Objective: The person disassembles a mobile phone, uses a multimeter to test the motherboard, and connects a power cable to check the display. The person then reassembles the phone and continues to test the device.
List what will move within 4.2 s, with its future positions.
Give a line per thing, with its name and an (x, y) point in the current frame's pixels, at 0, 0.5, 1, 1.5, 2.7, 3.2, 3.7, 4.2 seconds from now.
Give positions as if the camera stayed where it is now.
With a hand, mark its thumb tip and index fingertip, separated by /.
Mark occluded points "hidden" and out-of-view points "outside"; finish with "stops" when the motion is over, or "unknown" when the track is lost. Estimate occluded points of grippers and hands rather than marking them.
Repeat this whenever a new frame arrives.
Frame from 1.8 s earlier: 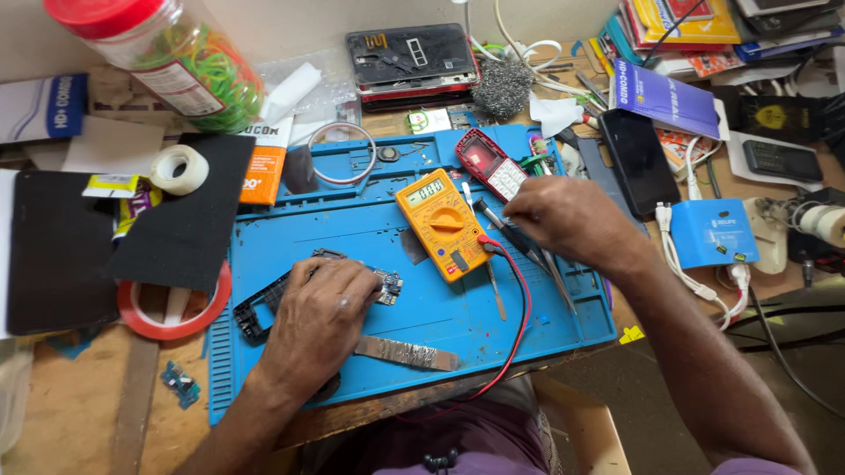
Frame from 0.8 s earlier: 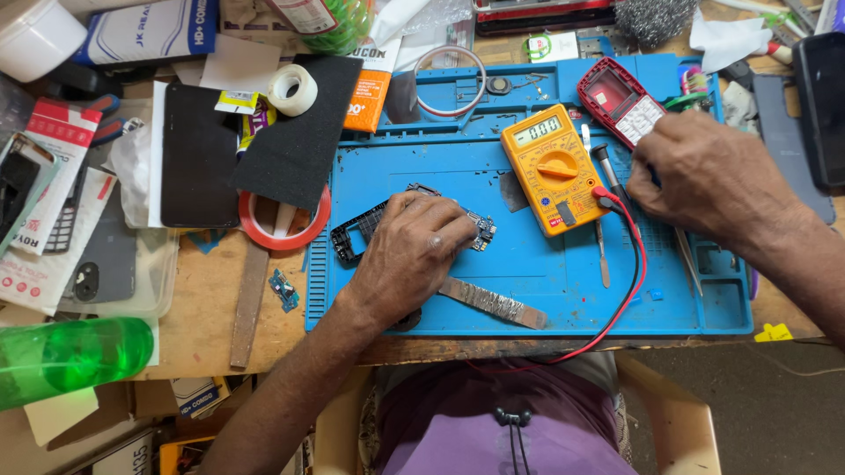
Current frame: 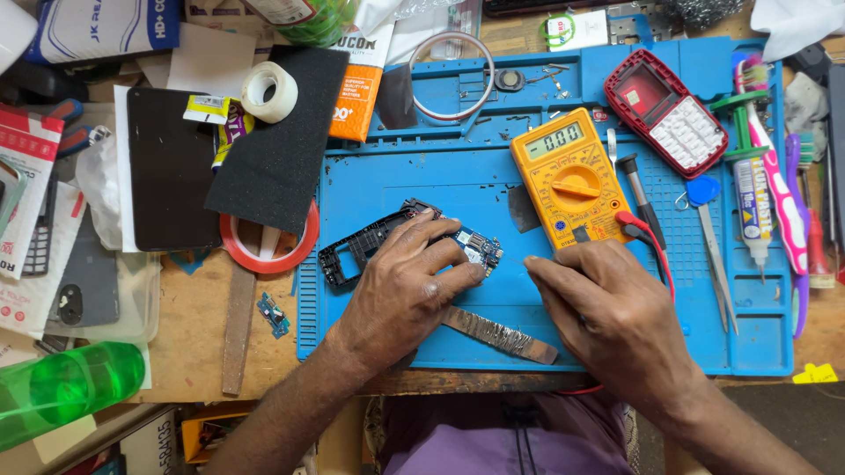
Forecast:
phone circuit board with screen: (475, 247) (471, 247) (472, 249) (471, 249) (470, 252) (467, 259) (456, 265) (456, 265)
black phone inner housing: (368, 244) (369, 249) (367, 249) (367, 251) (369, 249) (364, 251) (345, 255) (367, 231)
small scalpel blade: (522, 265) (510, 261) (505, 257) (501, 254) (496, 249) hidden hidden hidden
left hand: (469, 281)/(481, 269) (466, 284)/(485, 271) (465, 283)/(484, 270) (463, 285)/(484, 270) (465, 284)/(486, 269) (464, 290)/(482, 268) (464, 269)/(466, 259) (369, 272)/(349, 194)
right hand: (541, 290)/(533, 261) (521, 272)/(523, 256) (515, 271)/(519, 254) (514, 271)/(514, 253) (512, 273)/(507, 255) (505, 267)/(505, 258) (535, 270)/(524, 245) (565, 300)/(560, 265)

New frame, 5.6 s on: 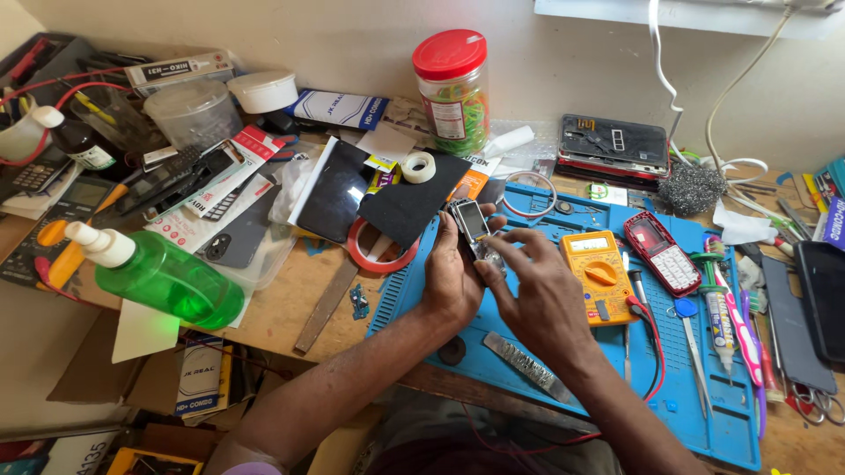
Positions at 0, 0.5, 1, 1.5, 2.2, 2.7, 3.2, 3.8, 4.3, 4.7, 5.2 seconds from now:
phone circuit board with screen: (477, 234) (481, 234) (484, 225) (492, 228) (513, 219) (507, 235) (507, 238) (506, 239) (506, 234) (539, 211) (542, 220)
black phone inner housing: (465, 235) (472, 236) (473, 228) (481, 232) (496, 226) (490, 239) (490, 241) (493, 240) (492, 237) (522, 209) (523, 216)
left hand: (438, 215)/(469, 198) (438, 205)/(467, 182) (446, 198)/(465, 175) (450, 202)/(473, 179) (477, 203)/(499, 177) (467, 203)/(503, 187) (471, 203)/(507, 189) (476, 203)/(510, 189) (473, 201)/(503, 182) (522, 231)/(530, 212) (522, 237)/(532, 224)
right hand: (481, 267)/(489, 238) (507, 256)/(507, 230) (498, 275)/(499, 256) (525, 257)/(522, 238) (508, 259)/(517, 228) (515, 260)/(516, 253) (515, 262)/(515, 258) (510, 266)/(527, 243) (520, 259)/(529, 226) (537, 248)/(542, 218) (538, 252)/(538, 215)

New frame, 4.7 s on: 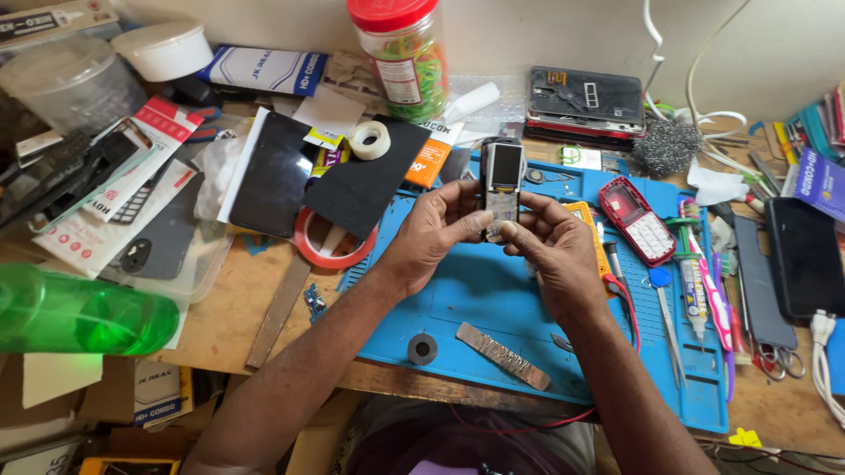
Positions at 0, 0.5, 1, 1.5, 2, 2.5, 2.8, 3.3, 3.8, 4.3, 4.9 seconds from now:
phone circuit board with screen: (503, 190) (506, 200) (506, 203) (508, 208) (508, 205) (499, 205) (497, 204) (506, 204) (510, 204) (512, 210) (505, 213)
black phone inner housing: (487, 186) (488, 194) (488, 196) (493, 200) (489, 197) (483, 200) (480, 199) (488, 197) (491, 198) (494, 202) (492, 206)
left hand: (487, 212)/(496, 189) (487, 218)/(499, 202) (487, 220)/(500, 204) (489, 225)/(502, 203) (488, 222)/(503, 205) (486, 225)/(498, 210) (483, 221)/(498, 207) (485, 220)/(504, 212) (486, 221)/(506, 207) (488, 226)/(506, 207) (498, 238)/(506, 218)
right hand: (504, 229)/(510, 194) (505, 234)/(505, 191) (502, 237)/(505, 190) (500, 247)/(509, 192) (508, 244)/(507, 194) (502, 246)/(513, 196) (500, 250)/(514, 210) (510, 246)/(512, 184) (506, 249)/(504, 188) (505, 256)/(497, 197) (503, 250)/(499, 211)

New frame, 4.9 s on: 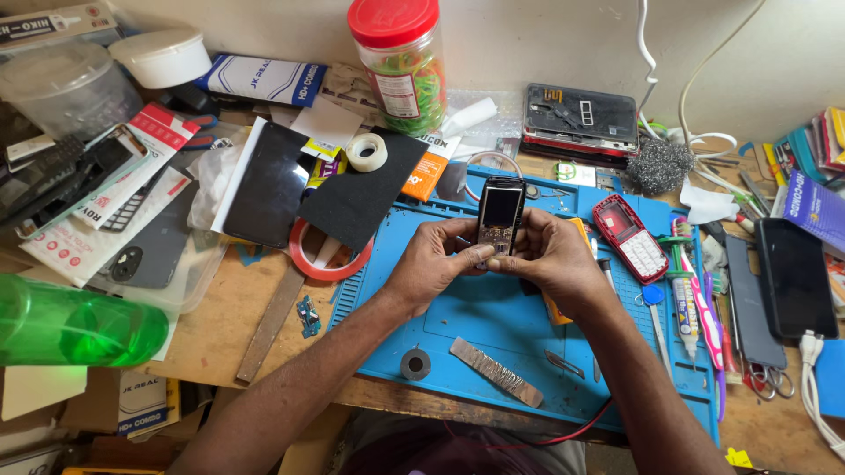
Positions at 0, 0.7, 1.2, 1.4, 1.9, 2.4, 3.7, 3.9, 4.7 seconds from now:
phone circuit board with screen: (498, 226) (494, 212) (494, 212) (491, 209) (509, 224) (507, 252) (461, 291) (465, 297) (426, 279)
black phone inner housing: (486, 219) (473, 206) (475, 206) (473, 203) (500, 213) (504, 214) (465, 291) (466, 296) (447, 284)
left hand: (491, 250)/(499, 230) (477, 231)/(486, 228) (474, 229)/(487, 221) (478, 228)/(487, 219) (496, 249)/(503, 225) (488, 237)/(502, 223) (464, 324)/(481, 274) (465, 321)/(483, 282) (439, 307)/(446, 271)
right hand: (495, 262)/(492, 223) (502, 253)/(501, 206) (499, 255)/(507, 199) (505, 240)/(517, 201) (497, 221)/(518, 171) (518, 249)/(510, 224) (626, 358)/(621, 336) (577, 358)/(589, 337) (723, 344)/(721, 327)

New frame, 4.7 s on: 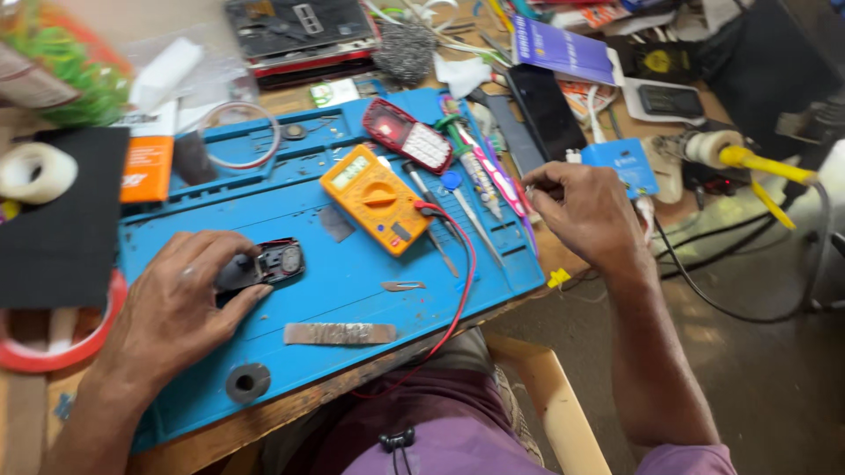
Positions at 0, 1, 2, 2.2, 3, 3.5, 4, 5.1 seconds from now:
phone circuit board with screen: (227, 274) hidden hidden hidden hidden (210, 256) (243, 183) (302, 188)
black phone inner housing: (257, 267) (282, 265) (279, 266) (273, 268) (277, 263) (255, 220) (243, 139) (292, 145)
metal tweezers: (477, 224) (366, 256) (355, 282) (375, 265) (319, 194) (378, 238) (426, 274) (426, 274)
left hand: (262, 296)/(248, 254) (292, 296)/(274, 239) (290, 296)/(270, 238) (297, 301)/(272, 239) (294, 298)/(265, 232) (254, 262)/(219, 196) (251, 179)/(213, 136) (259, 162)/(290, 128)
right hand: (533, 194)/(528, 179) (344, 267)/(338, 254) (345, 280)/(328, 255) (350, 259)/(335, 232) (296, 227)/(296, 206) (410, 257)/(419, 248) (277, 229)/(251, 133) (310, 161)/(300, 152)

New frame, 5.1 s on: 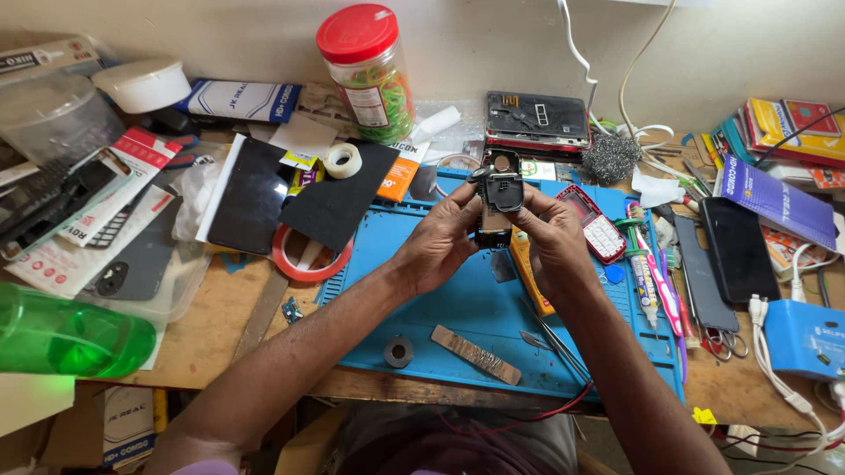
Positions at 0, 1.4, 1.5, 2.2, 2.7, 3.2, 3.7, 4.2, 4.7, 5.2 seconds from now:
phone circuit board with screen: (494, 224) (487, 199) (488, 202) (484, 206) (482, 200) (485, 198) (484, 202) (487, 200) (490, 206) (494, 201)
black phone inner housing: (502, 193) (484, 187) (476, 191) (481, 203) (469, 197) (472, 193) (469, 196) (474, 194) stops
left hand: (479, 196)/(504, 182) (472, 201)/(489, 185) (471, 202)/(490, 189) (467, 199)/(485, 191) (465, 199)/(478, 185) (464, 197)/(476, 181) (464, 199)/(477, 180) (466, 198)/(480, 185) (469, 199)/(484, 191) (481, 225)/(485, 209)
right hand: (510, 208)/(501, 200) (500, 161)/(500, 147) (488, 146)/(495, 114) (499, 231)/(486, 202) (497, 220)/(491, 211) (488, 224)/(476, 219) (490, 226)/(481, 226) (489, 233)/(479, 225) stops

